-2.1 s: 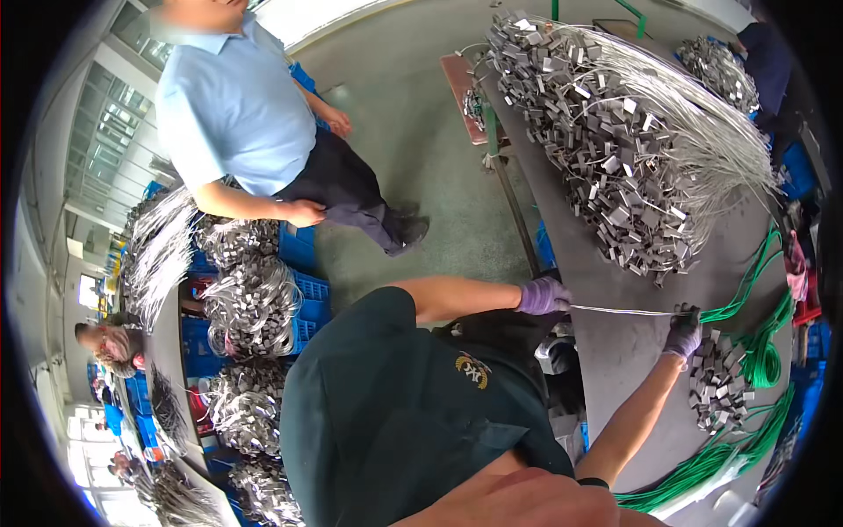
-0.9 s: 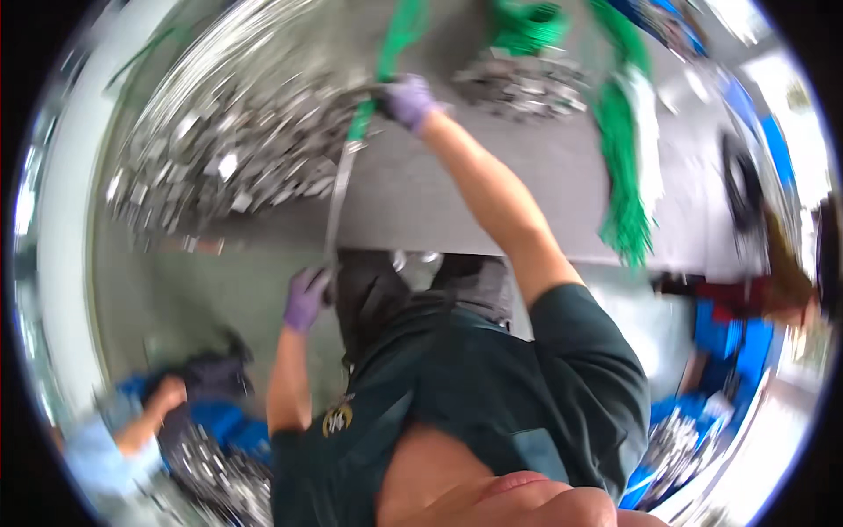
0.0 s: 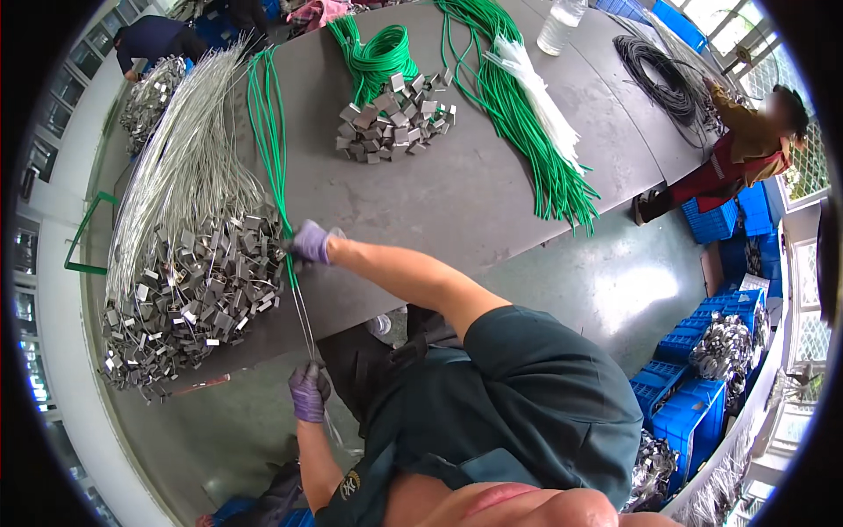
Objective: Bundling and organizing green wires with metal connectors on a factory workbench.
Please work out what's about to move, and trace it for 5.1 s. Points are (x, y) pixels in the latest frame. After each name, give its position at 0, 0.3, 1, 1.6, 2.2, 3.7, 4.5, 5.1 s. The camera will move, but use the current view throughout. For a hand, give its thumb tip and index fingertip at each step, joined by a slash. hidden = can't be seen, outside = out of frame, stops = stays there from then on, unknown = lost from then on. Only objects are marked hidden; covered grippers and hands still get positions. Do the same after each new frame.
bunch of green wire sleeves: (274, 171) (256, 136) (294, 152) (302, 160) (293, 155) (291, 136) (285, 138) (282, 121)
pair of wires with metal connectors: (303, 320) (272, 315) (316, 256) (326, 263) (333, 255) (330, 245) (330, 227) (323, 212)
left hand: (310, 361)/(318, 365) (285, 345)/(292, 346) (329, 306)/(334, 307) (333, 308)/(333, 303) (335, 288)/(342, 291) (313, 267)/(324, 288) (298, 235)/(307, 246) (314, 241)/(319, 245)
right hand: (285, 246)/(289, 254) (250, 226)/(260, 236) (288, 171)/(290, 173) (312, 215)/(311, 210) (311, 210)/(321, 217) (311, 196)/(314, 198) (301, 189)/(314, 194) (298, 160)/(293, 167)

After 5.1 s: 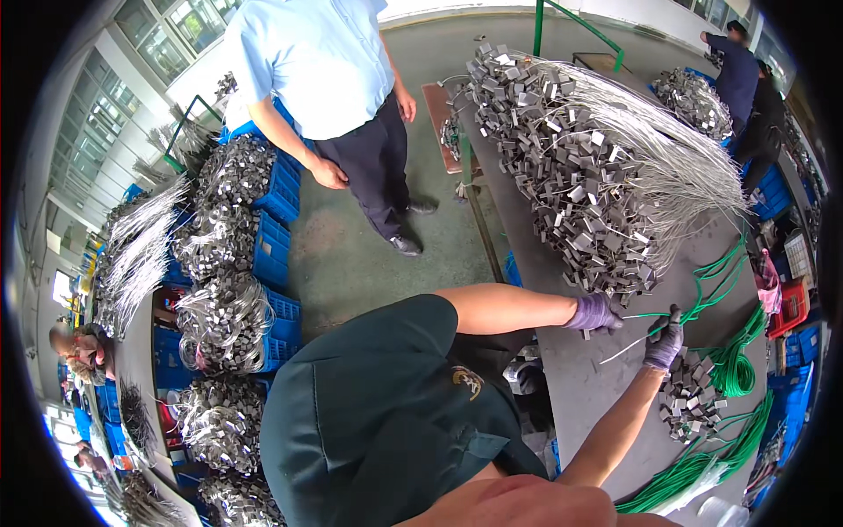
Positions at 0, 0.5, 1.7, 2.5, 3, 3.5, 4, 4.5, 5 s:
bunch of green wire sleeves: (709, 298) (677, 299) (654, 322) (663, 322) (662, 323) (663, 326) (669, 309) stops
pair of wires with metal connectors: (632, 329) (604, 319) (607, 326) (625, 330) stops
left hand: (618, 327)/(614, 331) (616, 274)/(608, 289) (606, 300)/(607, 312) (652, 211)/(641, 185) (622, 192)/(621, 181) (612, 197)/(614, 180) (601, 185)/(603, 182) (608, 191)/(610, 183) (609, 195)/(606, 192)
right hand: (678, 312)/(672, 304) (642, 304)/(636, 303) (620, 319)/(608, 323) (635, 345)/(635, 347) stops

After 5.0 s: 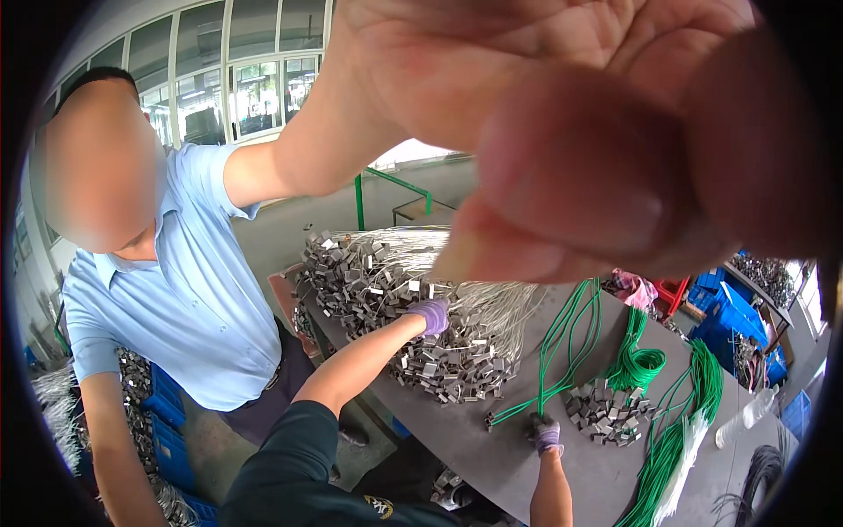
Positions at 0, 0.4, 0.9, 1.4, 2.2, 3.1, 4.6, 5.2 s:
bunch of green wire sleeves: (543, 372) (545, 368) (548, 370) (545, 369) (562, 353) (568, 341) (531, 348) (520, 350)
pair of wires with metal connectors: hidden hidden hidden hidden hidden (426, 366) (397, 432) (371, 455)
left hand: (438, 325)/(436, 324) (443, 314)/(442, 306) (440, 320)/(438, 313) (435, 323)/(429, 319) (448, 327)/(451, 332) (401, 407)/(397, 407) outside/(297, 521) outside
right hand: (534, 416)/(532, 416) (536, 411)/(534, 411) (539, 414)/(535, 416) (538, 412)/(534, 416) (541, 399)/(538, 393) (538, 362)/(531, 363) (452, 383)/(442, 380) (460, 379)/(456, 381)

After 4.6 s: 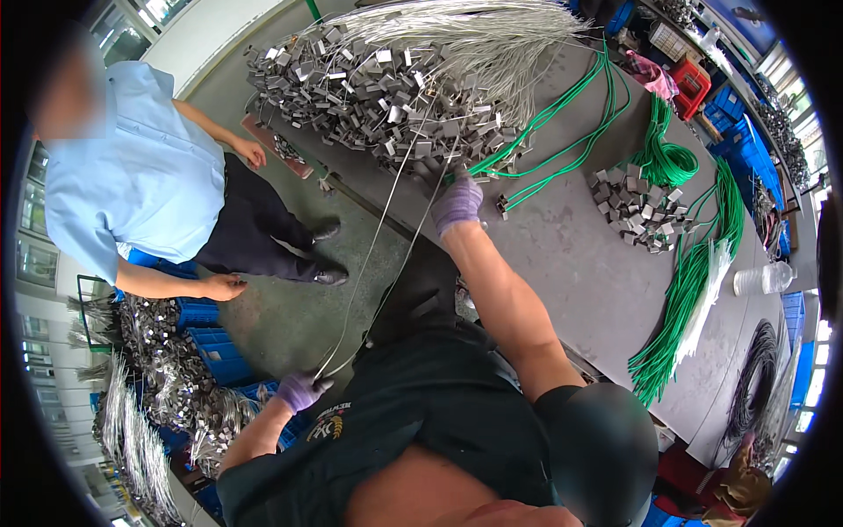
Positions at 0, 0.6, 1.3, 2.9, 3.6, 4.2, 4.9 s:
bunch of green wire sleeves: (547, 116) (535, 116) (559, 93) (585, 108) (587, 113) (591, 118) (564, 113)
pair of wires with metal connectors: (402, 237) (381, 271) (454, 213) (480, 181) (482, 172) (483, 177) (464, 185)
left hand: (333, 382)/(329, 375) (295, 417)/(291, 412) (400, 269)/(405, 269) (424, 238)/(423, 247) (422, 233)/(423, 240) (428, 230)/(426, 241) (445, 209)/(445, 213)
right hand: (454, 163)/(442, 162) (463, 156)/(458, 160) (528, 132)/(522, 133) (556, 106)/(546, 108) (560, 106)/(552, 106) (567, 110)/(559, 110) (518, 138)/(510, 142)

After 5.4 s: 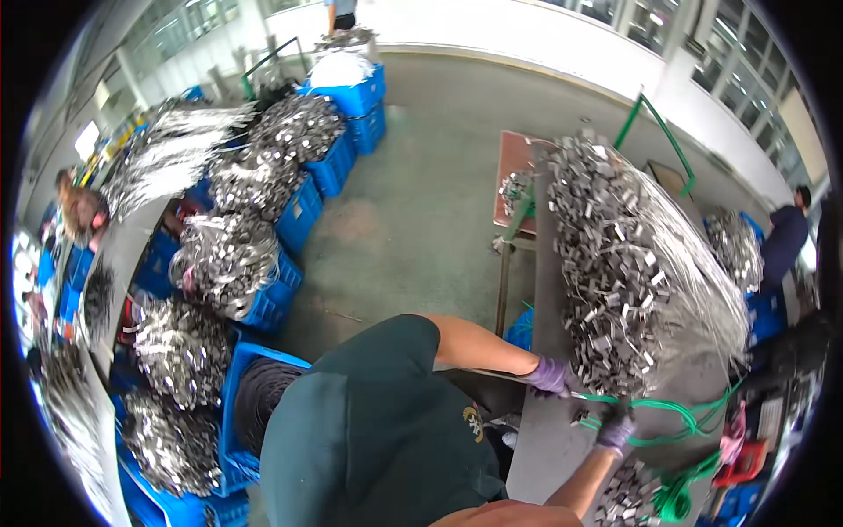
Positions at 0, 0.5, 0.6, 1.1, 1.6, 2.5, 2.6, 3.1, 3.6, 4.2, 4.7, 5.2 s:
bunch of green wire sleeves: (665, 406) (677, 390) (712, 378) (666, 375) (669, 398) (672, 442) (681, 438) (664, 438) (676, 448) (651, 441) (662, 429) (641, 434)
pair of wires with metal connectors: (580, 395) (600, 380) (621, 376) (604, 369) (596, 381) (603, 406) (610, 405) (602, 403) (607, 411) (587, 401) (594, 402) (604, 394)
left hand: (564, 396)/(561, 398) (569, 384)/(567, 387) (572, 387)/(570, 389) (557, 374)/(564, 367) (579, 378)/(578, 374) (576, 403)/(574, 403) (586, 406)/(585, 406) (591, 402)/(589, 403) (589, 416)/(582, 419) (570, 403)/(565, 402) (583, 401)/(578, 403) (602, 394)/(599, 396)
right hand: (629, 398)/(626, 397) (635, 388)/(648, 376) (660, 381)/(665, 377) (639, 384)/(645, 377) (687, 360)/(682, 362) (658, 406)/(654, 402) (664, 404)/(660, 400) (648, 403)/(643, 403) (654, 414)/(648, 414) (636, 409)/(629, 407) (630, 406)/(622, 407) (601, 409)/(593, 409)

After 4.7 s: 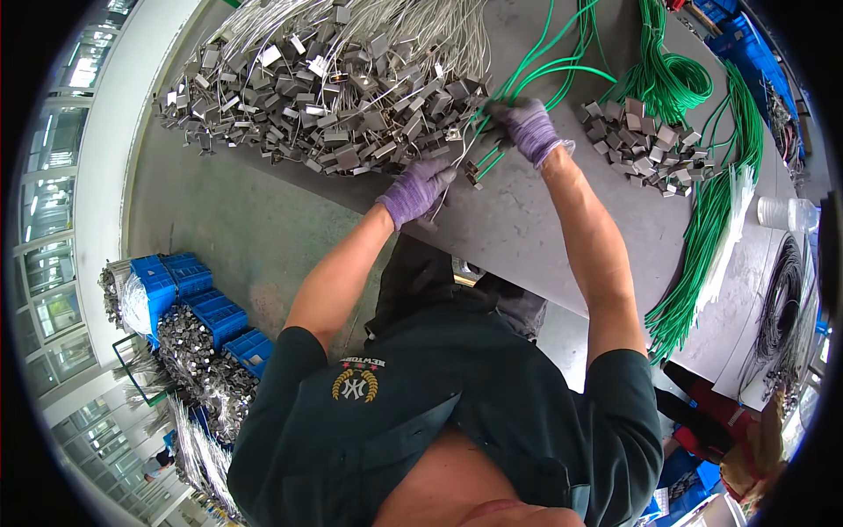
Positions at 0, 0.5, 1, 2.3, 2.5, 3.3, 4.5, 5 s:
bunch of green wire sleeves: (553, 67) (544, 100) (555, 87) (538, 92) (540, 81) (566, 83) (588, 115) (602, 106)
pair of wires with metal connectors: (461, 155) (454, 139) (473, 141) (465, 162) (466, 155) (512, 144) (529, 138) (529, 138)
left hand: (453, 172)/(457, 174) (453, 144)/(456, 147) (468, 162)/(472, 169) (463, 170)/(466, 172) (453, 169)/(460, 167) (506, 145)/(492, 129) (317, 73)/(310, 76) (290, 256)/(288, 247)
right hand: (491, 106)/(488, 114) (474, 151)/(472, 158) (492, 130)/(481, 125) (473, 140)/(474, 148) (486, 127)/(482, 136) (533, 140)/(528, 137) (549, 144)/(552, 141) (554, 132)/(558, 132)

